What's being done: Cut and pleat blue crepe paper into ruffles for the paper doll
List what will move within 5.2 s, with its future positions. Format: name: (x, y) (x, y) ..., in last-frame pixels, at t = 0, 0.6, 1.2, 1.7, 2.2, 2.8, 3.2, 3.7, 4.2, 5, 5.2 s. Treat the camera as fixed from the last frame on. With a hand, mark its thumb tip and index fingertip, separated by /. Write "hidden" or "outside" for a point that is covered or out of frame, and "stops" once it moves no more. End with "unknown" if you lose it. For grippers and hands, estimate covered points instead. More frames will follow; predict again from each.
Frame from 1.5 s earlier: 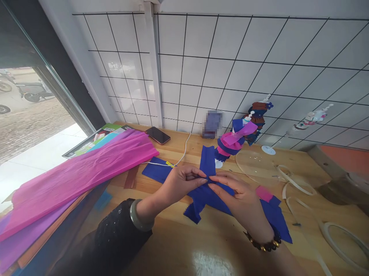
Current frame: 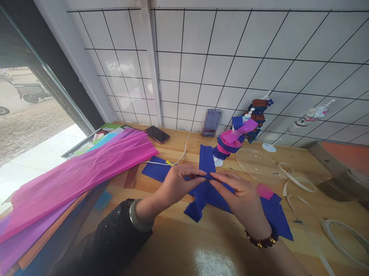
left hand: (205, 180)/(207, 177) (205, 180)/(209, 178) (204, 180)/(203, 179) (206, 182)/(205, 178) (205, 180)/(203, 178) (206, 180)/(202, 180) (207, 183)/(206, 176) (207, 182)/(203, 181) (207, 181)/(197, 175) (206, 182)/(205, 178) (205, 181)/(205, 179)

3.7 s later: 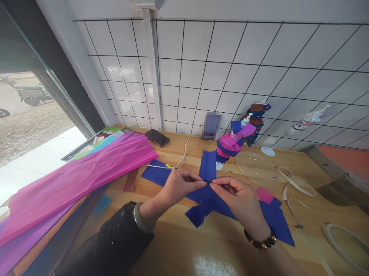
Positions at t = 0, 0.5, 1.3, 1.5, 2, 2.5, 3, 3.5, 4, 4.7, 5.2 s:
left hand: (207, 185)/(203, 184) (207, 185)/(197, 179) (206, 185)/(205, 182) (205, 184)/(205, 182) (205, 184)/(205, 184) (205, 184)/(205, 182) (206, 184)/(202, 184) (205, 184)/(201, 182) (205, 184)/(208, 185) (204, 185)/(206, 179) (204, 184)/(206, 180)

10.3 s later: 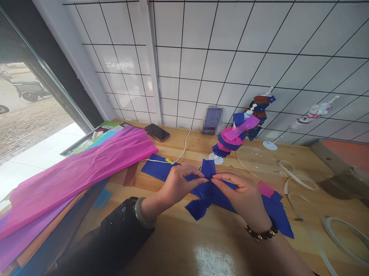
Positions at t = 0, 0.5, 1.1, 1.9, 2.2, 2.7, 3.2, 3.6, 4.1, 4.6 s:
left hand: (207, 181)/(204, 179) (208, 182)/(207, 179) (207, 181)/(206, 178) (207, 181)/(202, 167) (207, 180)/(198, 167) (207, 180)/(208, 177) stops
right hand: (216, 180)/(213, 180) (216, 181)/(213, 180) (216, 180)/(215, 178) (215, 181)/(220, 176) (216, 180)/(224, 181) (215, 181)/(211, 175) (216, 181)/(210, 177) stops

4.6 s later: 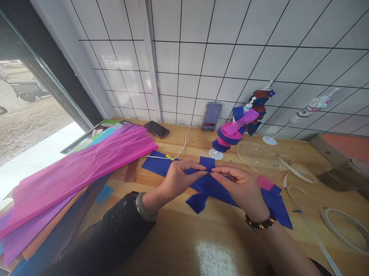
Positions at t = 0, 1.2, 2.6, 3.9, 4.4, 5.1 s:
left hand: (206, 174)/(206, 171) (205, 173)/(208, 169) (205, 174)/(206, 167) (205, 176)/(205, 164) (206, 177)/(205, 173) (204, 173)/(200, 171)

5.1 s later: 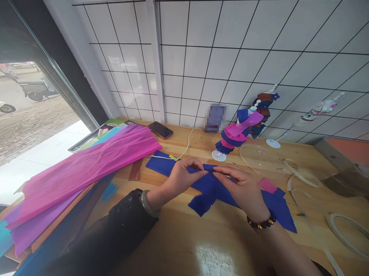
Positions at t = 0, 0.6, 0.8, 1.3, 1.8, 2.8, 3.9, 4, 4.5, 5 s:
narrow blue crepe paper strip: (208, 190) (208, 190) (208, 190) (207, 191) (207, 190) (206, 193) (207, 193) (207, 193) (216, 203) (219, 206)
left hand: (208, 173)/(204, 171) (207, 174)/(212, 169) (207, 174)/(212, 171) (207, 173)/(210, 171) (208, 173)/(208, 171) (208, 175)/(210, 176) (208, 172)/(210, 171) (209, 173)/(210, 173) (221, 195)/(222, 195) (225, 199)/(226, 198)
right hand: (217, 175)/(213, 170) (218, 175)/(211, 170) (217, 175)/(211, 171) (218, 174)/(214, 172) (218, 174)/(217, 172) (214, 177)/(214, 166) (219, 177)/(216, 167) (217, 182)/(215, 168) (236, 214)/(236, 202) (238, 212)/(237, 204)

